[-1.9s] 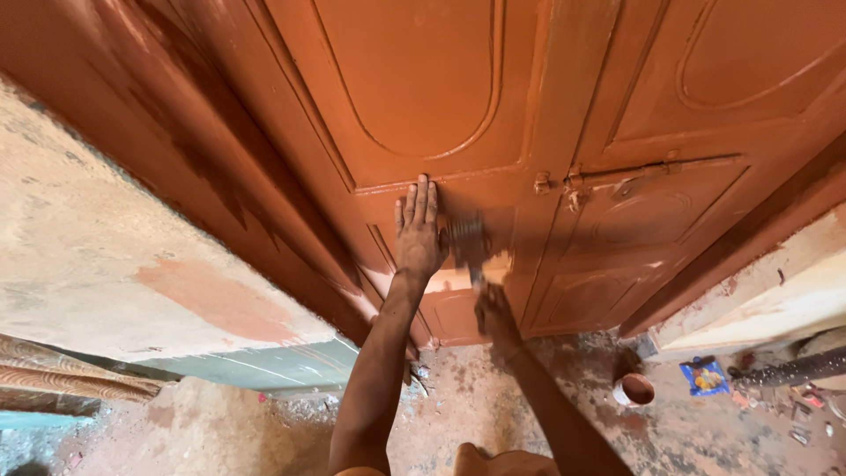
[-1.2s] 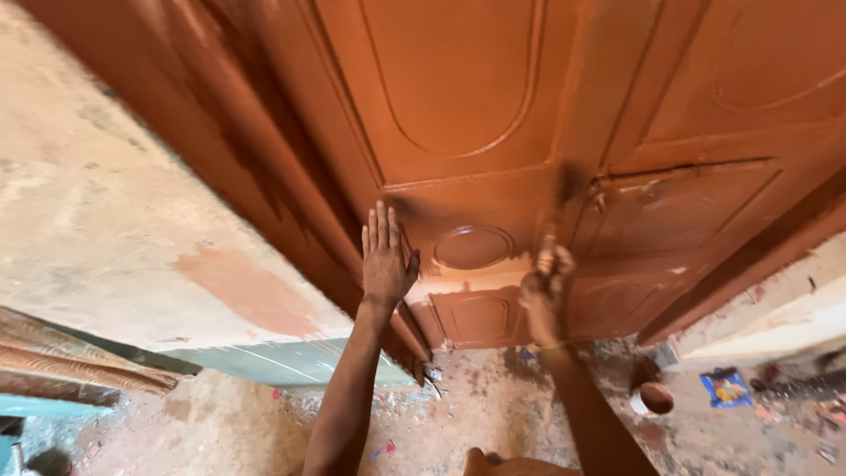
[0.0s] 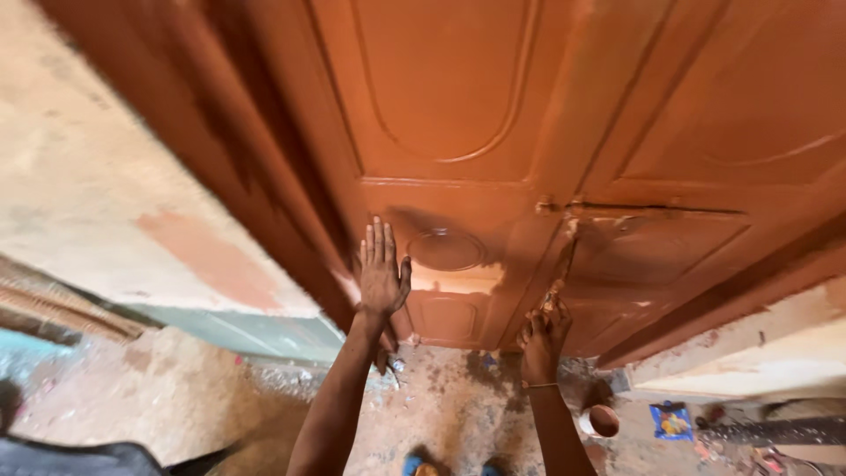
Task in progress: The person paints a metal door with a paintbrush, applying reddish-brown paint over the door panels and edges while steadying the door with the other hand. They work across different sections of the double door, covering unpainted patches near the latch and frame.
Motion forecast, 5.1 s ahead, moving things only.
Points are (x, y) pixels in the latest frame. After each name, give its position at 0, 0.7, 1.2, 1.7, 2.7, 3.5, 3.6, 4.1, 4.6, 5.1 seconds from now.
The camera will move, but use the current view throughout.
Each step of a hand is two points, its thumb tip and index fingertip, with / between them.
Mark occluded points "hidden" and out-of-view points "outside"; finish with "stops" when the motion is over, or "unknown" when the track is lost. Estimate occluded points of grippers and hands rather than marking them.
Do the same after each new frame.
wide paintbrush: (563, 268) (400, 272) (502, 255) (495, 235) (596, 183) (596, 80) (663, 96) (300, 74) (633, 25) (460, 109)
left hand: (409, 254)/(385, 220) (369, 254)/(352, 217) (391, 234)/(374, 194) (370, 222)/(345, 183) (357, 153)/(326, 99) (335, 131)/(294, 72) (348, 130)/(307, 69) (375, 167)/(349, 110) (378, 157)/(347, 101) (377, 168)/(345, 113)
right hand: (534, 306)/(552, 292) (389, 276)/(398, 258) (471, 278)/(482, 261) (477, 274)/(493, 250) (568, 226)/(604, 197) (547, 143)/(601, 100) (606, 148)/(667, 117) (331, 155)/(333, 81) (596, 93)/(652, 35) (446, 186)/(465, 122)

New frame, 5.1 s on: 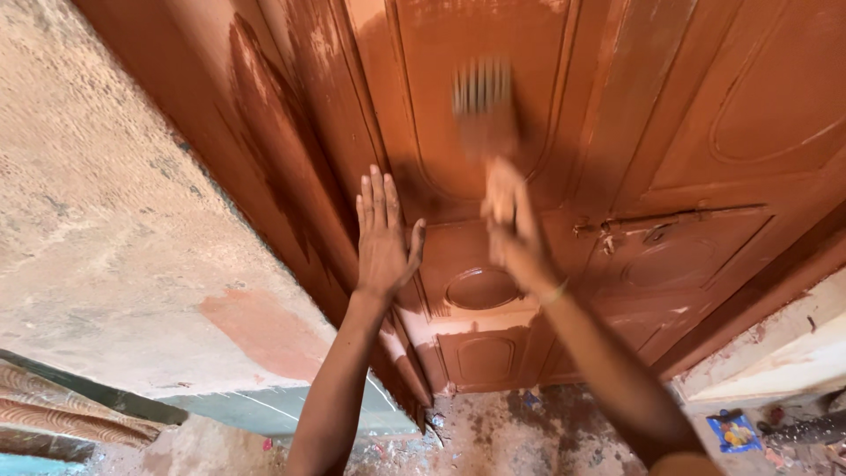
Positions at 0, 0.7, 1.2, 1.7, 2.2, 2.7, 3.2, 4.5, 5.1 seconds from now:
wide paintbrush: (494, 152) (487, 204) (451, 358) (424, 232) (424, 332) (421, 309) (439, 309) (537, 319) (557, 331)
left hand: (418, 218)/(384, 173) (422, 264)/(389, 225) (413, 291)/(384, 256) (408, 311)/(380, 276) (404, 317)/(378, 281) (402, 323)/(380, 285) (414, 329)/(388, 294) (478, 320)/(455, 287) (512, 308)/(490, 271)
right hand: (491, 224)/(500, 163) (491, 267)/(495, 218) (427, 349)/(429, 333) (437, 292)/(437, 248) (413, 347)/(414, 313) (418, 324)/(418, 289) (429, 326)/(431, 292) (517, 322)/(514, 311) (534, 330)/(530, 322)

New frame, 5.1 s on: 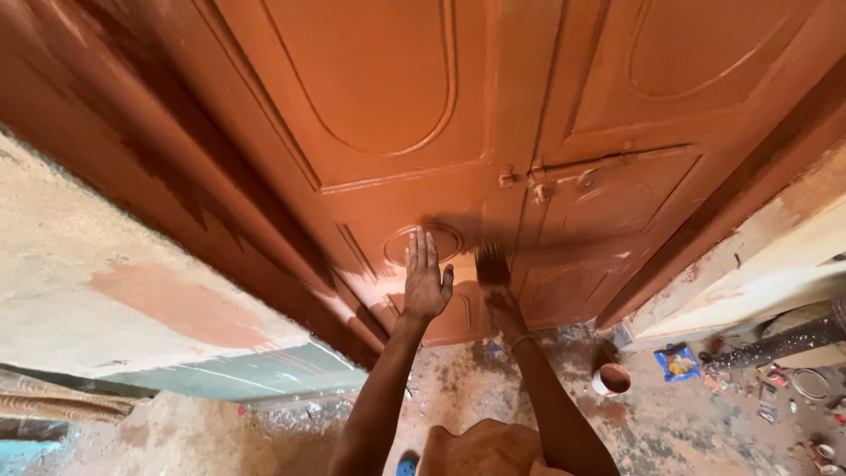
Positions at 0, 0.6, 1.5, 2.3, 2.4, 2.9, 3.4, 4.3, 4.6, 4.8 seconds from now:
wide paintbrush: (496, 283) (568, 211) (612, 210) (573, 331) (584, 335) (663, 330) (740, 357) (641, 389) (623, 384) (618, 382)
left hand: (451, 264)/(429, 228) (492, 258)/(468, 223) (520, 264)/(497, 227) (521, 302)/(504, 261) (528, 308)/(514, 266) (593, 323)/(586, 277) (680, 350)/(660, 304) (614, 387)/(607, 355) (602, 385)/(598, 356) (598, 384)/(596, 355)
right hand: (473, 284)/(471, 276) (557, 249)/(553, 232) (598, 238)/(625, 202) (562, 324)/(588, 294) (577, 330)/(605, 310) (643, 349)/(669, 327) (727, 385)/(746, 351) (643, 399)/(640, 387) (623, 385)/(620, 381) (619, 385)/(616, 382)

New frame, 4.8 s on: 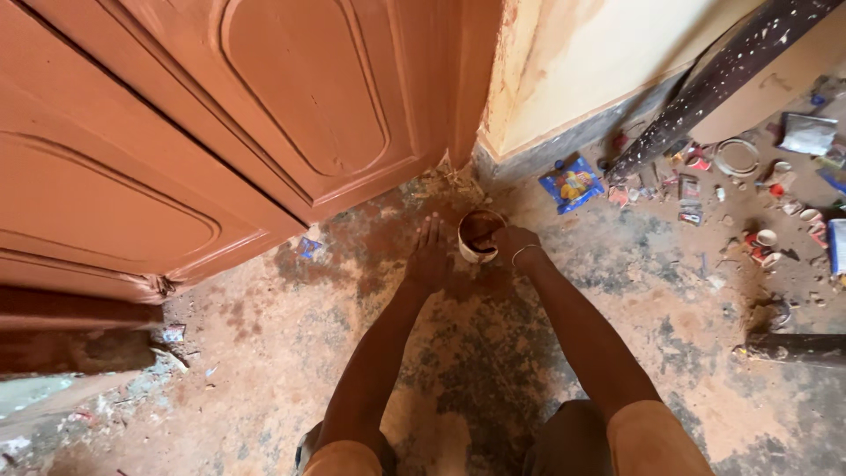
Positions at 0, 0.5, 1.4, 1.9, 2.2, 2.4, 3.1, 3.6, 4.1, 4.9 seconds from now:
wide paintbrush: (490, 239) (512, 243) (498, 64) hidden hidden hidden hidden hidden hidden hidden
left hand: (459, 252)/(447, 207) (454, 240)/(442, 194) (352, 78)/outside unknown
right hand: (491, 243)/(488, 239) (521, 255)/(508, 227) (538, 92)/(505, 82) unknown

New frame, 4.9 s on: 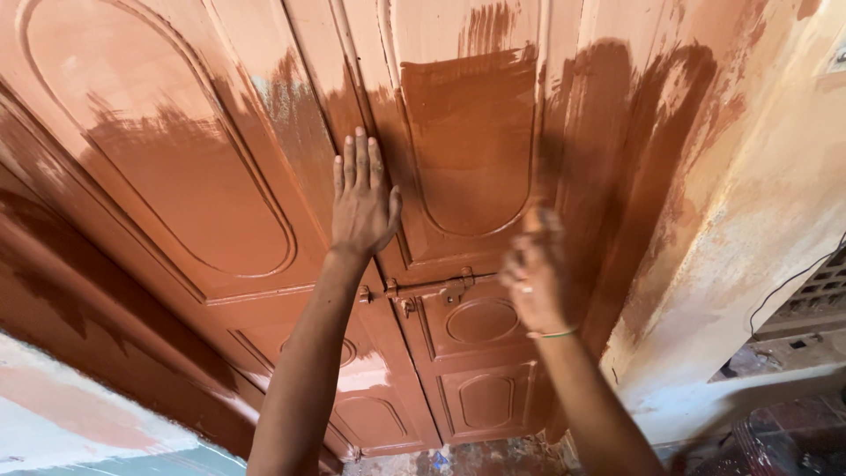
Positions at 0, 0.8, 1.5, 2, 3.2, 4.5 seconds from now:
wide paintbrush: (539, 205) (571, 246) (459, 269) (563, 252) (469, 290) (488, 298)
left hand: (395, 188)/(368, 138) (393, 205)/(367, 160) (402, 216)/(377, 172) (405, 217)/(380, 171) (408, 244)/(385, 205) (388, 296)/(364, 261)
right hand: (522, 236)/(537, 203) (566, 275)/(572, 244) (471, 314)/(470, 281) (547, 288)/(559, 259) (472, 332)/(477, 300) (487, 327)/(489, 300)

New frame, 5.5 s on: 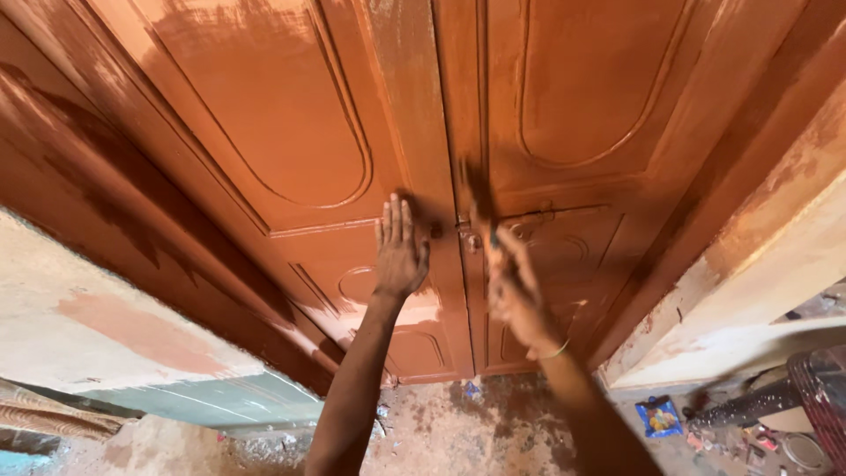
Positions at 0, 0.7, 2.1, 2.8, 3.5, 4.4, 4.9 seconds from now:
wide paintbrush: (488, 227) (482, 248) (439, 266) (432, 104) (430, 283) (414, 325) (407, 243)
left hand: (422, 237)/(402, 201) (433, 243)/(410, 209) (399, 213)/(372, 174) (395, 214)/(366, 174) (385, 244)/(359, 208) (361, 274)/(336, 242) (355, 292)/(329, 263)
right hand: (497, 267)/(499, 232) (491, 288)/(492, 254) (442, 298)/(444, 268) (446, 174)/(440, 108) (427, 292)/(423, 274) (394, 327)/(400, 298) (404, 280)/(409, 246)

